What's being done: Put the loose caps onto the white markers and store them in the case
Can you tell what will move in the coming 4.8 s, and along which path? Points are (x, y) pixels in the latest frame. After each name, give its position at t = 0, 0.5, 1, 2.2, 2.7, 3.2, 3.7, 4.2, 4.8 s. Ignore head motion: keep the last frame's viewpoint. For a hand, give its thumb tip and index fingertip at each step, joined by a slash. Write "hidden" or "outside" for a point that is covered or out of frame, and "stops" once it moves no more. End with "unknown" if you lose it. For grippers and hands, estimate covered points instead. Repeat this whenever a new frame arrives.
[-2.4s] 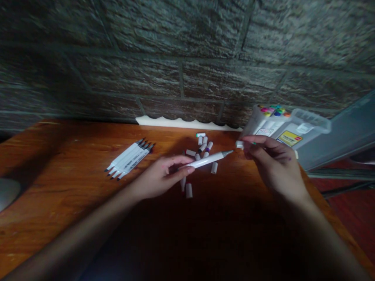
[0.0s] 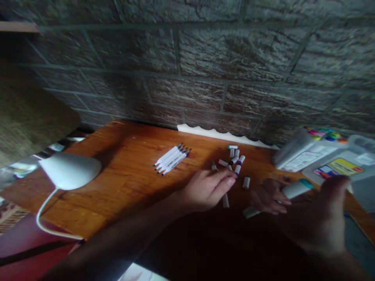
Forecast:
white marker with teal ends: (275, 200) (281, 198) (281, 198) (267, 181) (259, 180) (255, 180) (253, 181) (264, 180) outside
white cap with teal end: (301, 187) (303, 191) (299, 195) (300, 175) (297, 181) (291, 190) (289, 191) (300, 169) outside
left hand: (232, 179)/(237, 179) (232, 182)/(235, 179) (231, 180)/(235, 179) (241, 189)/(237, 201) (235, 173)/(231, 197) (229, 162)/(223, 192) (229, 162)/(223, 190) (240, 187)/(233, 204) (232, 178)/(231, 187)
right hand: (342, 177)/(289, 208) (322, 171)/(296, 208) (320, 180)/(291, 210) (279, 169)/(267, 175) (278, 171)/(275, 187) (266, 176)/(268, 184) (271, 174)/(268, 188) (270, 179)/(265, 171) outside

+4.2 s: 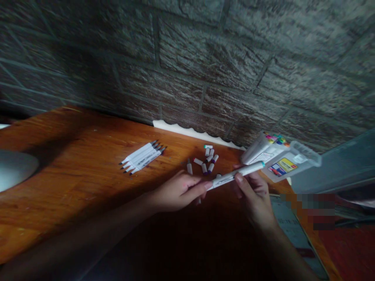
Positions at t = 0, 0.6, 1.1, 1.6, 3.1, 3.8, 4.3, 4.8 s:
white marker with teal ends: (231, 176) (333, 119) (318, 117) (271, 135) hidden hidden hidden hidden
white cap with teal end: (257, 166) outside (353, 99) (279, 128) hidden hidden hidden hidden
white marker with red tips: (190, 169) (190, 169) (190, 169) (190, 169) (190, 169) (190, 170) (214, 175) (228, 172)
left hand: (210, 184)/(203, 201) (204, 176)/(203, 185) (204, 179)/(199, 189) (206, 182)/(202, 189) (193, 171)/(192, 171) (191, 174)/(190, 174) (204, 182)/(200, 178) unknown
right hand: (235, 176)/(232, 169) (334, 117)/outside (314, 115)/(348, 91) (275, 130)/(275, 125) (211, 179)/(208, 173) (212, 177)/(213, 170) (210, 174)/(204, 178) (224, 167)/(225, 178)

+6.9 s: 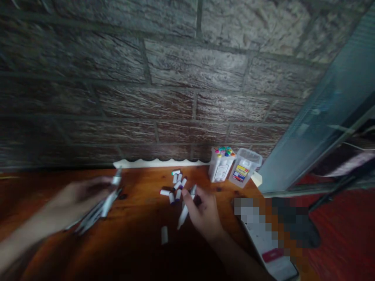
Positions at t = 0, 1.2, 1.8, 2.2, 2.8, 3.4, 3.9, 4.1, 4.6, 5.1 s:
white marker with red tips: (186, 208) (186, 214) (179, 211) (174, 212) (128, 203) (157, 226) (158, 226) (154, 218) (181, 207) (189, 200)
white marker with dark tips: (112, 193) (119, 207) (115, 210) stops
white marker cap: (165, 235) (165, 235) (165, 235) (165, 235) (165, 232) (165, 224) (165, 216) (162, 209) (154, 203) (153, 214)
left hand: (100, 206)/(106, 197) (130, 204)/(128, 204) (135, 196)/(134, 187) (166, 224)/(174, 215) (126, 198)/(133, 194) (164, 227)/(171, 225) (163, 225)/(167, 220) (162, 217)/(165, 212) (158, 210)/(157, 204) (156, 210)/(167, 205)
right hand: (184, 192)/(188, 205) (176, 205)/(178, 212) (174, 202)/(173, 213) (176, 203)/(171, 204) (161, 240)/(159, 229) (170, 225)/(169, 220) (170, 206)/(177, 210) (156, 233)/(174, 221) (181, 204)/(176, 189) (184, 191)/(186, 204)

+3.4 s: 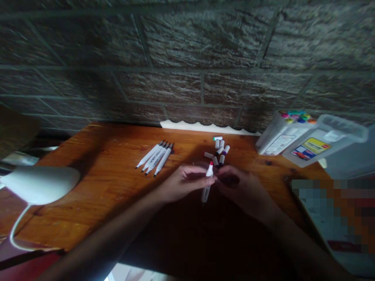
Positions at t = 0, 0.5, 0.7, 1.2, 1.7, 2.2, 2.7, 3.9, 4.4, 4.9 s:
white marker with red tips: (208, 182) (209, 182) (206, 174) (240, 169) (247, 164) (261, 168) (242, 173) (268, 159) (260, 172) (249, 183)
white marker cap: (214, 181) (216, 175) (212, 167) (204, 161) (205, 170) (209, 175) (203, 172) (208, 160) stops
white marker cap: hidden hidden hidden hidden (229, 172) (229, 172) (229, 169) (206, 171) (208, 173) (208, 175)
left hand: (216, 184)/(221, 184) (214, 182)/(217, 179) (214, 175)/(214, 172) (208, 168)/(204, 162) (207, 168)/(215, 165) (212, 185)/(210, 175) (204, 177)/(206, 166) (208, 177)/(213, 171) (210, 178)/(216, 174) (212, 181)/(216, 173)
right hand: (217, 184)/(215, 180) (223, 167)/(227, 172) (210, 188)/(224, 181) (242, 167)/(231, 150) (242, 154)/(239, 168) (246, 159)/(244, 177) (227, 169)/(228, 162) (238, 164)/(236, 169) (232, 168)/(233, 162) (223, 177)/(221, 170)

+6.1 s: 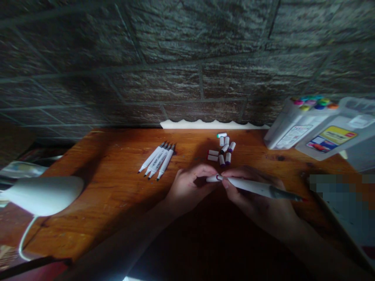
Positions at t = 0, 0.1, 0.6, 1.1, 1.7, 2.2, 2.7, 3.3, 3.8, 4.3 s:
white marker with red tips: (255, 187) (262, 182) (270, 179) (267, 183) (269, 171) (285, 152) (320, 148) (302, 166) (288, 169) (277, 182)
white marker cap: (214, 179) (212, 179) (210, 178) (210, 179) (207, 171) (214, 172) (214, 172) (214, 172) hidden hidden
white cap with purple end: (231, 147) (231, 147) (231, 147) (231, 147) (231, 147) (231, 147) (237, 144) (200, 152) (217, 175) (223, 178)
left hand: (218, 183)/(217, 178) (220, 184)/(216, 178) (218, 183)/(214, 177) (217, 183)/(215, 178) (208, 175)/(210, 160) (204, 165)/(207, 161) (239, 147)/(235, 148) (200, 158)/(209, 153) (223, 180)/(231, 179) (227, 185)/(228, 179)
right hand: (227, 184)/(224, 181) (237, 173)/(234, 169) (236, 176)/(235, 171) (232, 180)/(232, 175) (238, 170)/(238, 165) (255, 149)/(254, 148) (293, 138)/(287, 137) (262, 157)/(261, 155) (254, 162)/(253, 160) (239, 176)/(239, 168)

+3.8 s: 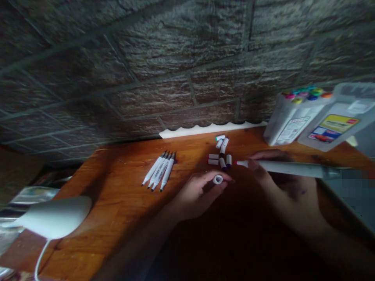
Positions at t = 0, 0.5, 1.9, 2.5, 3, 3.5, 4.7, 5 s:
white marker with red tips: (286, 168) (278, 182) (303, 143) (276, 173) (259, 181) (262, 184) (266, 185) (246, 215)
white cap with purple end: (218, 180) (225, 183) (219, 178) (222, 180) (223, 183) (222, 180) (225, 187) hidden
left hand: (225, 185)/(233, 183) (229, 189)/(230, 183) (224, 184)/(229, 178) (223, 185)/(230, 174) (223, 187)/(234, 180) (223, 185)/(231, 176) (229, 191)/(235, 186) (226, 197)/(230, 195)
right hand: (251, 164)/(250, 162) (238, 180)/(237, 172) (265, 146)/(263, 141) (238, 177)/(242, 173) (233, 189)/(231, 184) (234, 188)/(231, 180) (235, 185)/(232, 179) (229, 199)/(226, 195)

